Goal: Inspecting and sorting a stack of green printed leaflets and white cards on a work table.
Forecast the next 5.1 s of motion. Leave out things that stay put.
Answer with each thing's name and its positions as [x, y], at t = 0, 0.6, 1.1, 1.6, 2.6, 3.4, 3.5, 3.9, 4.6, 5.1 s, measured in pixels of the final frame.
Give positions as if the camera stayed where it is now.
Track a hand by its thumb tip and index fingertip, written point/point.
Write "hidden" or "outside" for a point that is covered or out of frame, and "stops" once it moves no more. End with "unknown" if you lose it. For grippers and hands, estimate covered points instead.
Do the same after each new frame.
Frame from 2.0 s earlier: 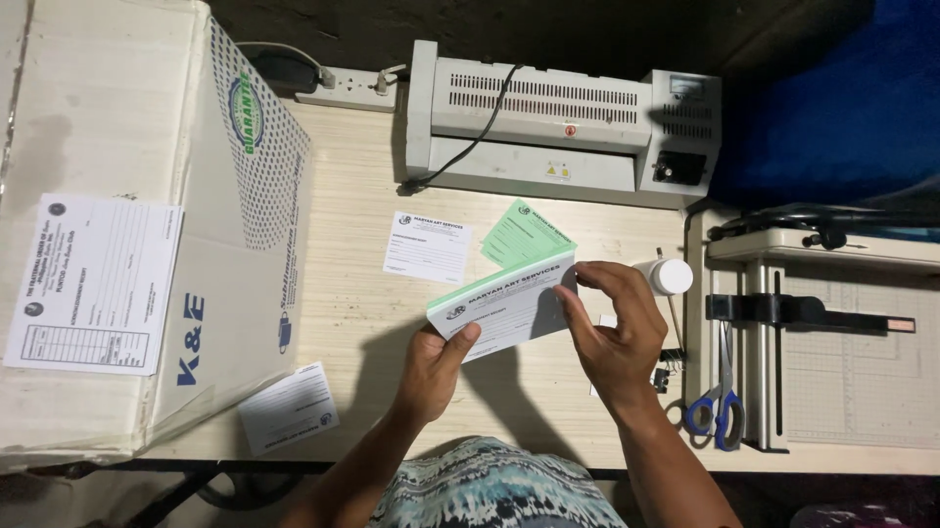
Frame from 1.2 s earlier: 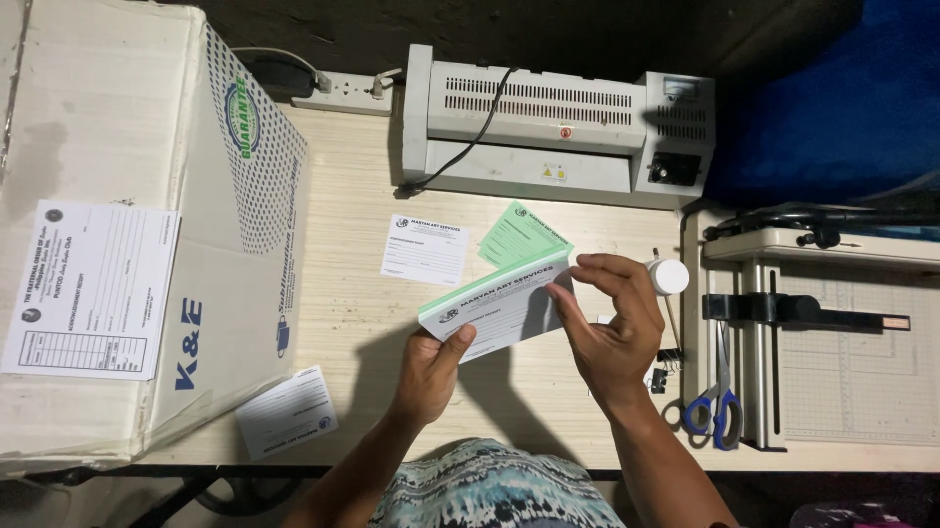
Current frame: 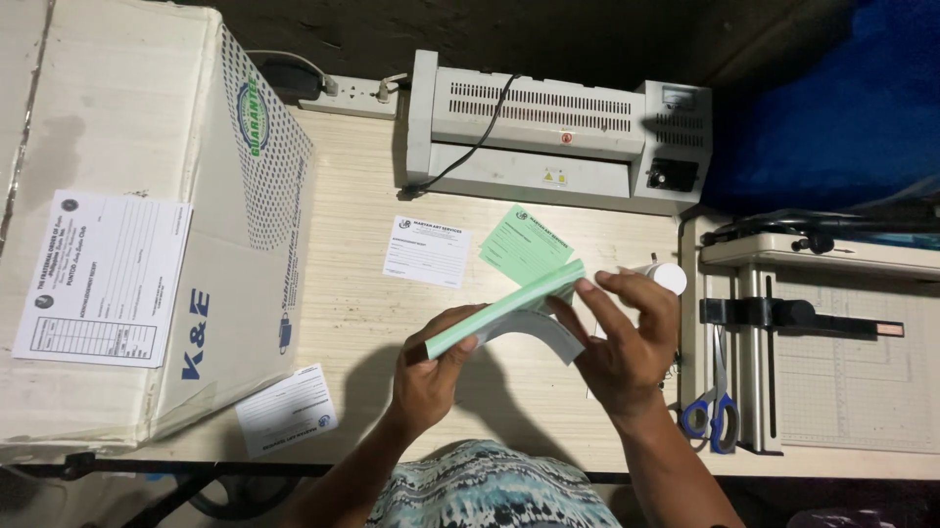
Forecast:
stack of white and green forms: [504, 311] [504, 311] [497, 301] [494, 303] [495, 304] [493, 303] [492, 304] [497, 317] [499, 374] [487, 418]
left hand: [473, 338]/[483, 311] [471, 339]/[483, 313] [465, 327]/[480, 323] [464, 324]/[479, 303] [464, 327]/[482, 311] [462, 326]/[478, 308] [460, 326]/[476, 308] [462, 343]/[476, 322] [463, 397]/[476, 370] [453, 434]/[471, 403]
right hand: [548, 309]/[577, 286] [561, 304]/[588, 303] [529, 347]/[551, 334] [528, 313]/[565, 263] [532, 311]/[565, 257] [524, 309]/[559, 257] [524, 311]/[559, 260] [554, 320]/[583, 302] [559, 381]/[593, 377] [563, 467]/[604, 480]

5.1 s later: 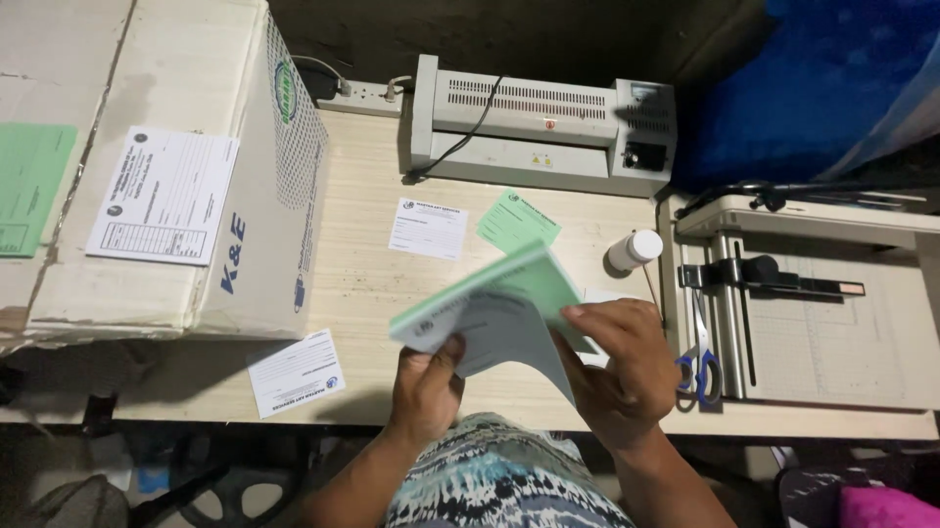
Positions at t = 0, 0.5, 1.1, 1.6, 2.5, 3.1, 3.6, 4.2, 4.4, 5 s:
stack of white and green forms: [486, 309] [503, 309] [516, 292] [521, 276] [512, 274] [509, 263] [503, 258] stops
left hand: [457, 343]/[473, 320] [464, 337]/[482, 318] [483, 321]/[496, 314] [486, 308]/[496, 293] [480, 314]/[493, 297] [477, 304]/[486, 279] [469, 302]/[481, 282] [467, 299]/[479, 281] [465, 299]/[475, 279] [466, 303]/[471, 283]
right hand: [550, 329]/[580, 314] [491, 424]/[505, 405] [556, 312]/[566, 296] [582, 253]/[590, 226] [566, 277]/[601, 265] [562, 276]/[592, 252] [555, 275]/[560, 256] [544, 282]/[542, 258] [536, 281]/[534, 257] [517, 307]/[524, 273]

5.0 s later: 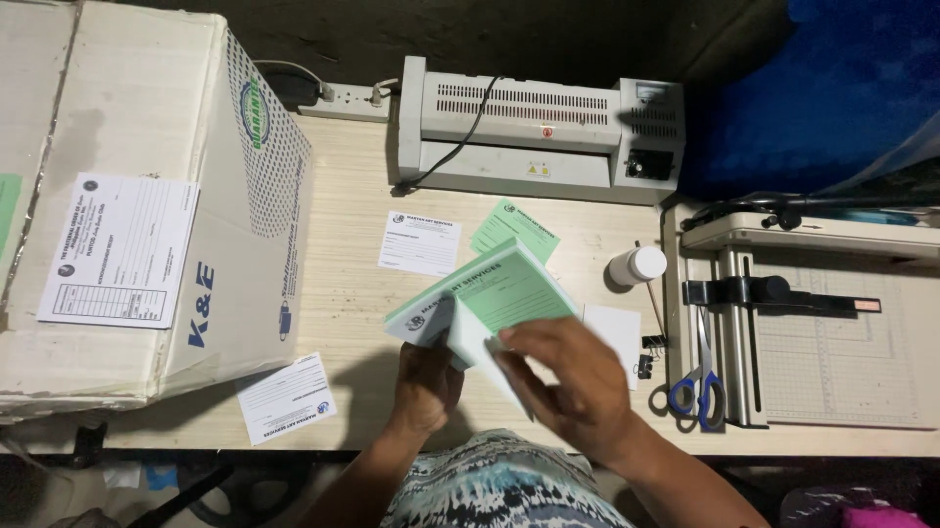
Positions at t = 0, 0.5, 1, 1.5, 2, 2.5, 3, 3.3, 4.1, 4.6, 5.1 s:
right hand: [494, 369]/[498, 340] [532, 305]/[542, 271] [546, 296]/[547, 271] [529, 324]/[551, 310] [505, 362]/[511, 339] [469, 398]/[492, 367] [520, 307]/[551, 261] [538, 295]/[534, 257] [534, 311]/[554, 289] [505, 358]/[515, 335] [506, 366]/[500, 351]

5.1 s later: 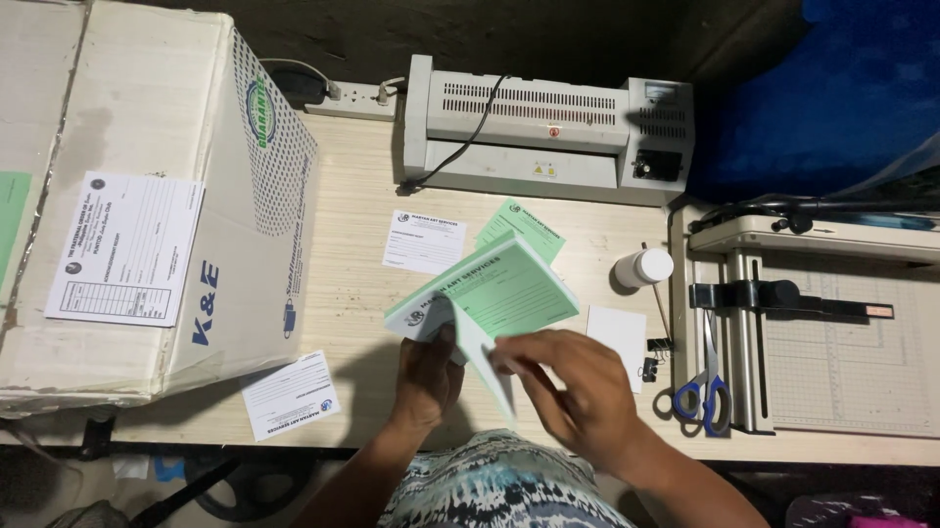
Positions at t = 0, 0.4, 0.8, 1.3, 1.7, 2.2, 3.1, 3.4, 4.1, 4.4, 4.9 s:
left hand: [450, 329]/[455, 306] [450, 337]/[461, 315] [450, 339]/[461, 319] [452, 336]/[460, 330] [450, 332]/[451, 312] [449, 331]/[466, 329] [453, 333]/[463, 326] [454, 338]/[463, 338] [451, 341]/[466, 323] [452, 339]/[462, 335] [455, 340]/[465, 335]
right hand: [508, 367]/[502, 352] [520, 327]/[551, 274] [522, 333]/[549, 269] [522, 334]/[558, 314] [511, 353]/[520, 335] [503, 401]/[493, 391] [520, 321]/[546, 269] [522, 325]/[555, 304] [533, 321]/[550, 303] [532, 323]/[545, 320] [520, 357]/[536, 329]

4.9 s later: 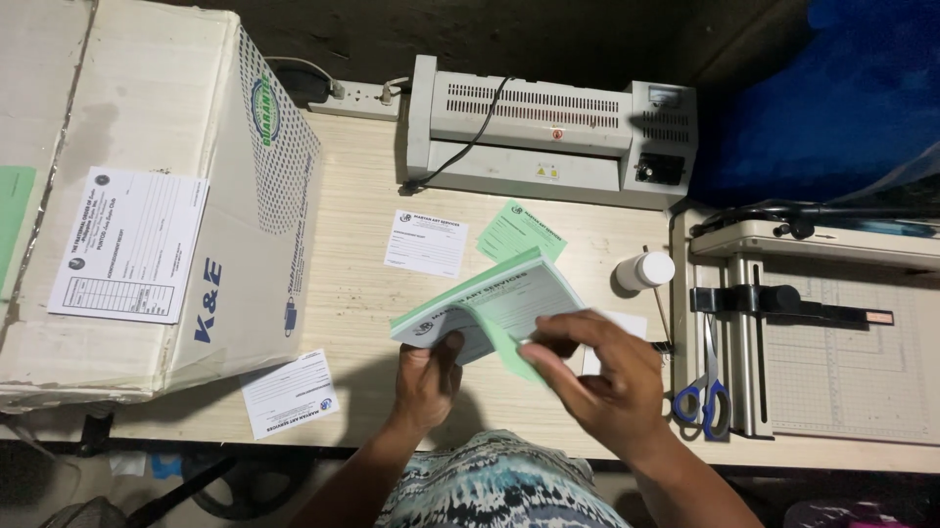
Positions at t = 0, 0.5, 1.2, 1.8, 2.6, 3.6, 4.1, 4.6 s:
stack of white and green forms: [485, 307] [483, 308] [501, 330] [502, 331] [499, 315] [509, 290] [543, 204] [572, 122]
left hand: [458, 340]/[469, 335] [454, 338]/[465, 328] [470, 348]/[482, 322] [469, 363]/[478, 348] [469, 346]/[482, 324] [482, 286]/[491, 274] [507, 220]/[512, 226] [537, 136]/[540, 146]
right hand: [526, 359]/[542, 331] [527, 341]/[554, 280] [565, 314]/[570, 278] [565, 340]/[585, 338] [557, 300]/[575, 287] [535, 294]/[530, 285] [569, 219]/[562, 220] [599, 137]/[593, 144]

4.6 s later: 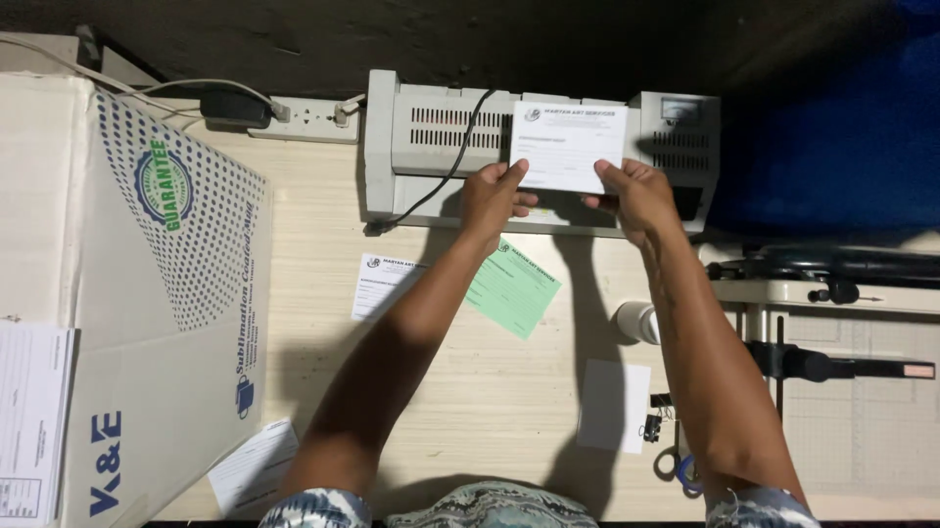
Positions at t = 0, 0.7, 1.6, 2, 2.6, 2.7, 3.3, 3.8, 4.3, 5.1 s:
green printed leaflet: [513, 289] [513, 289] [513, 289] [513, 289] [501, 289] [505, 288] [535, 297] [531, 303] [534, 307] [532, 312]
left hand: [524, 163]/[529, 172] [543, 168]/[540, 154] [440, 268]/[443, 255] [391, 341]/[384, 324] [390, 286]/[353, 261] [391, 286]/[357, 260] [395, 287]/[353, 256] [396, 286]/[363, 262] [376, 274]/[361, 268] [368, 274]/[355, 274]
right hand: [600, 162]/[592, 168] [608, 141]/[606, 148] [590, 185]/[593, 170] [524, 304]/[547, 272] [530, 300]/[553, 278] [536, 295]/[554, 291] [571, 305]/[569, 303] [565, 311]/[561, 309] [566, 313]/[563, 310] [561, 318]/[562, 319]

